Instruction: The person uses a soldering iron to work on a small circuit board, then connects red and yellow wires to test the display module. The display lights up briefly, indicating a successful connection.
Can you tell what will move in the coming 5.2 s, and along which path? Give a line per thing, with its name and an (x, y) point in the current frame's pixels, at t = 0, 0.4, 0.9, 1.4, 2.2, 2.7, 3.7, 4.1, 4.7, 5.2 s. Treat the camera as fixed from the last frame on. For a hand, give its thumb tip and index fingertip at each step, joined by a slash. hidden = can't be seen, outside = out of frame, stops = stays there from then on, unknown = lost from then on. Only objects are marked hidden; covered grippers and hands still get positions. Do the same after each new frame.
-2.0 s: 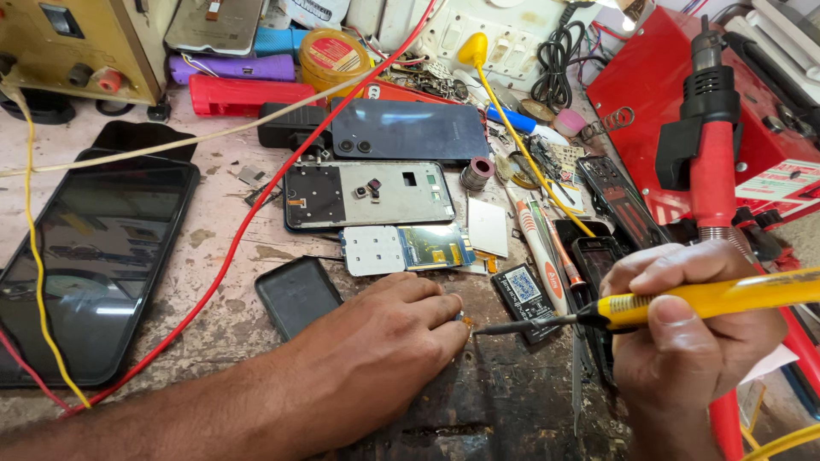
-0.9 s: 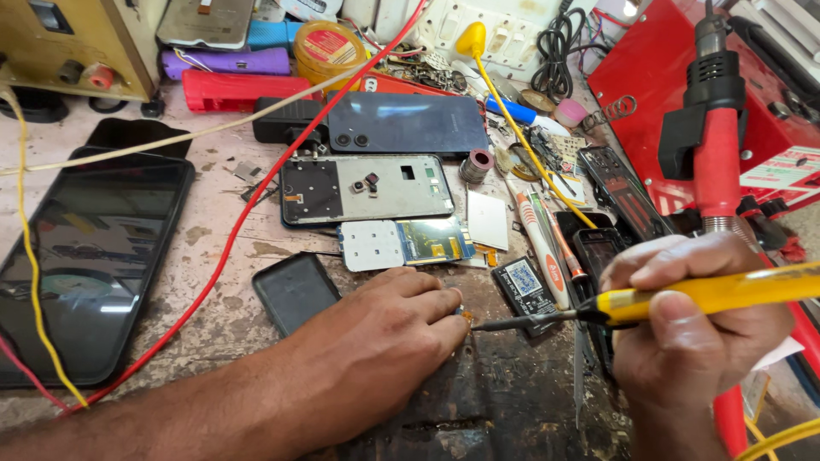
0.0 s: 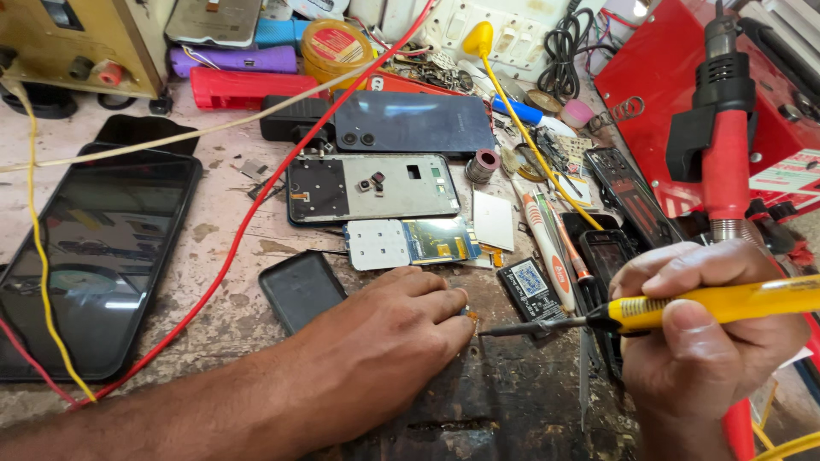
yellow soldering iron: (674, 307) (672, 307) (672, 305) (673, 301) (673, 296) (679, 310) (687, 300) (694, 243) (515, 243) (496, 216)
small silver-backed display with orange ribbon: (464, 311) (462, 310) (461, 309) (463, 309) (462, 310) (462, 312) (458, 314) (413, 250) (387, 232) (391, 192)
left hand: (438, 351)/(456, 328) (434, 353)/(457, 328) (432, 353)/(458, 326) (432, 352)/(460, 326) (430, 356)/(458, 327) (432, 356)/(456, 330) (431, 360)/(460, 330) (441, 191)/(452, 231) (415, 252)/(403, 228) (434, 203)/(396, 188)
right hand: (681, 302)/(670, 293) (679, 307)/(667, 294) (683, 302)/(671, 294) (684, 300)/(672, 291) (676, 289)/(665, 283) (687, 302)/(675, 293) (704, 289)/(681, 291) (655, 242)/(679, 211) (445, 294)/(482, 208) (435, 276)/(475, 177)

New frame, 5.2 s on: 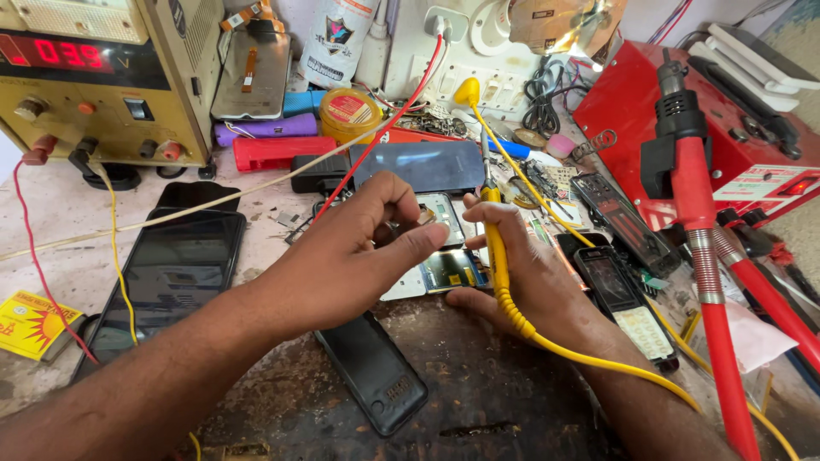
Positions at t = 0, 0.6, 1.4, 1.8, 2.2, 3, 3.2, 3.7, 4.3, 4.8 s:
yellow soldering iron: (496, 243) (555, 298) (556, 317) stops
small silver-backed display with orange ribbon: (407, 230) (406, 380) hidden hidden hidden hidden hidden hidden (434, 321) (433, 321)
blue circuit board with white keypad: (438, 273) (477, 335) (486, 346) (487, 345) (488, 344) (488, 337) stops
black phone back cover: (369, 366) (320, 279) (315, 312) stops
left hand: (442, 237)/(411, 228) (393, 434)/(400, 370) (448, 382)/(451, 359) (434, 384)/(459, 365) (427, 376)/(461, 361) (437, 375)/(469, 360) (433, 370)/(470, 357) (432, 371)/(462, 360) stops
right hand: (450, 300)/(475, 212) (493, 375)/(535, 283) (492, 387)/(529, 301) (494, 389)/(530, 304) (493, 388)/(528, 304) (494, 382)/(525, 303) stops

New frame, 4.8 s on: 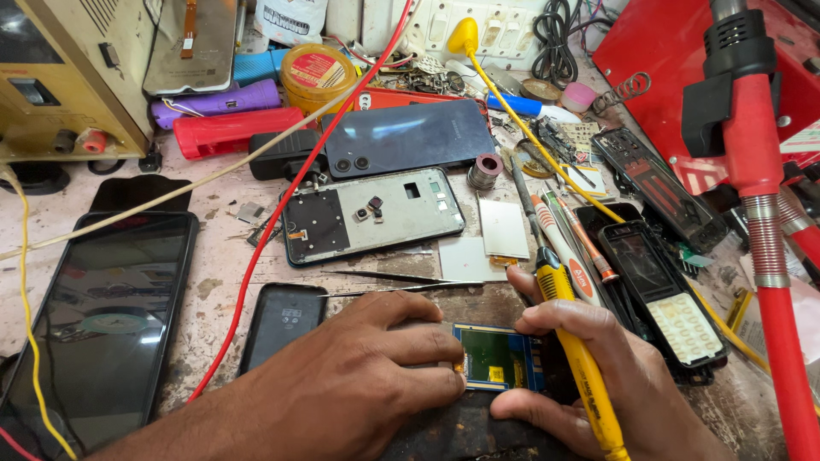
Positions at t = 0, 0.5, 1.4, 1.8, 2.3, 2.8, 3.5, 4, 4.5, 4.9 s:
yellow soldering iron: (571, 333) (570, 333) (569, 332) (802, 247) (743, 103) (753, 122) (750, 131) (754, 133) (712, 255) (680, 282)
left hand: (429, 409)/(455, 393) (419, 417)/(451, 394) (424, 419)/(439, 397) (423, 413)/(435, 392) (423, 415)/(441, 390) (423, 416)/(438, 391) (423, 416)/(432, 395) (426, 416)/(441, 394) (423, 409)/(439, 390) (425, 406)/(434, 385)
right hand: (503, 408)/(538, 314) (502, 410)/(538, 314) (501, 409)/(537, 310) (781, 268)/(788, 232) (693, 82)/(680, 103) (720, 103)/(708, 119) (721, 118)/(704, 138) (737, 117)/(724, 133) (704, 253)/(685, 258) (680, 279)/(655, 276)

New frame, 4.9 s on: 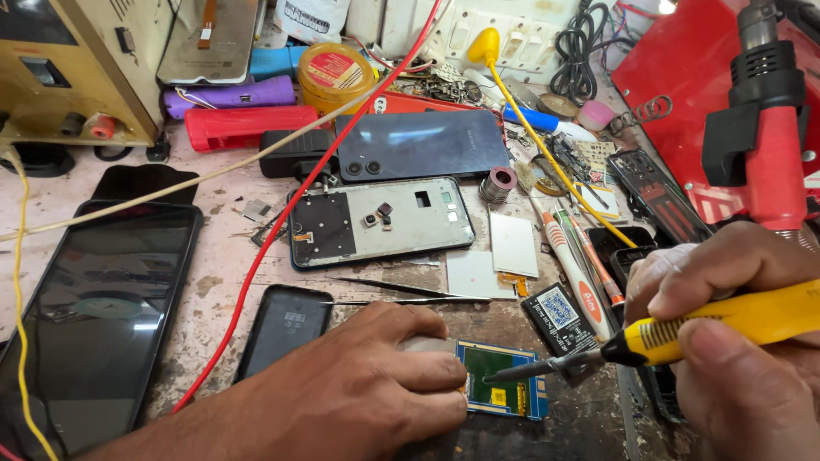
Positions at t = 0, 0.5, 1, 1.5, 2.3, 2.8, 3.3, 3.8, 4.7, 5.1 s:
yellow soldering iron: (705, 328) (689, 324) (686, 323) (689, 324) (677, 326) (679, 335) (677, 332) (677, 332) (674, 340) (674, 343)
right hand: (707, 326)/(676, 317) (690, 326)/(661, 319) (685, 326)/(658, 316) (685, 323)/(659, 315) (660, 318)/(644, 320) (657, 323)/(645, 327) (665, 329)/(642, 330) (661, 324)/(642, 326) (665, 340)/(647, 337) (665, 339)/(647, 337)

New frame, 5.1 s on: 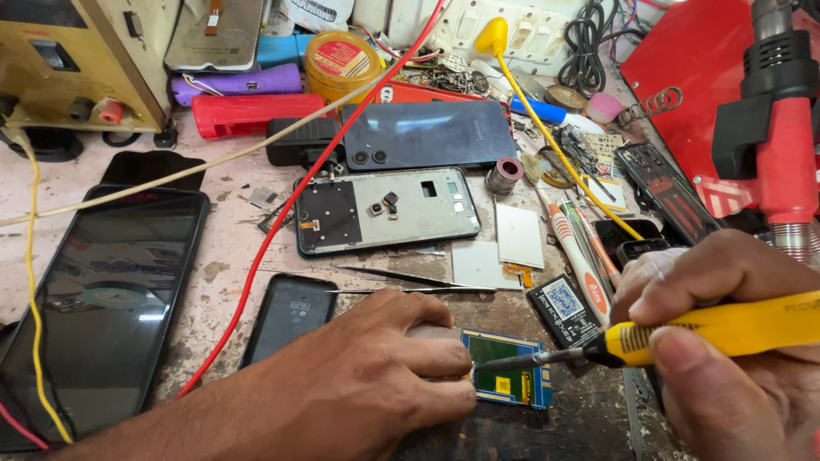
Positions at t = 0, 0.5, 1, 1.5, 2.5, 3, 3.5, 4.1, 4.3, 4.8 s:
yellow soldering iron: (687, 333) (684, 342) (691, 347) (690, 352) (695, 359) (689, 356) (687, 364) stops
small silver-backed display with orange ribbon: (433, 344) (432, 346) (435, 350) (435, 365) (437, 365) (435, 367) stops
right hand: (679, 328)/(658, 328) (684, 340)/(656, 332) (684, 350)/(661, 334) (681, 347)/(661, 335) (685, 357)/(659, 339) (675, 351)/(655, 337) (681, 365)/(658, 332) (672, 354)/(652, 343) (676, 353)/(655, 344) (667, 351)/(651, 344)

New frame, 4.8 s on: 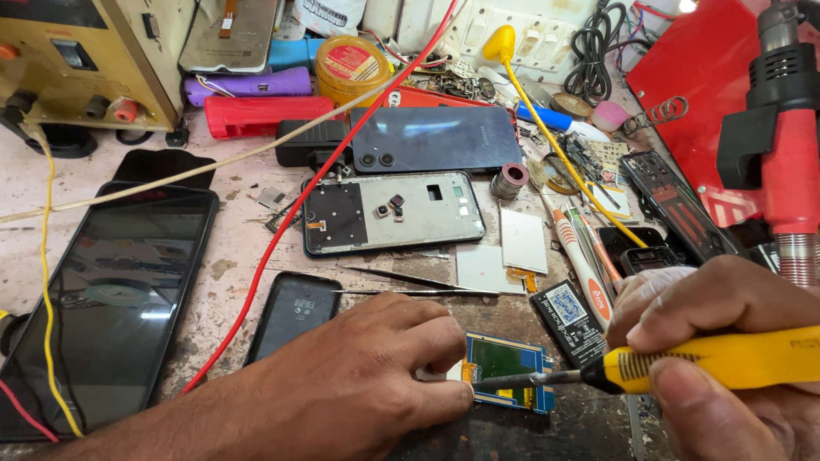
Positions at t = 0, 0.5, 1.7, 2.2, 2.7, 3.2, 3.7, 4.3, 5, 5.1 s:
yellow soldering iron: (687, 364) (692, 361) (692, 356) (687, 352) (696, 349) (746, 314) (736, 308) (696, 320) (685, 330) (684, 334)
black tweezers: (423, 284) (423, 284) (423, 284) (423, 284) (423, 284) (428, 289) (430, 213) (420, 284) (432, 294) (433, 298)
left hand: (428, 425)/(439, 404) (430, 425)/(441, 404) (428, 423)/(437, 405) (426, 419)/(434, 405) (427, 419)/(442, 401) (407, 303)/(415, 274) (436, 262)/(424, 241) (441, 326)/(444, 311) (447, 335)/(448, 318) (448, 336)/(450, 318)
right hand: (669, 353)/(654, 347) (683, 354)/(659, 346) (685, 350)/(665, 339) (681, 351)/(667, 342) (691, 344)/(679, 335) (763, 312)/(739, 311) (750, 308)/(736, 307) (700, 319)/(694, 312) (686, 327)/(682, 319) (690, 333)/(679, 318)

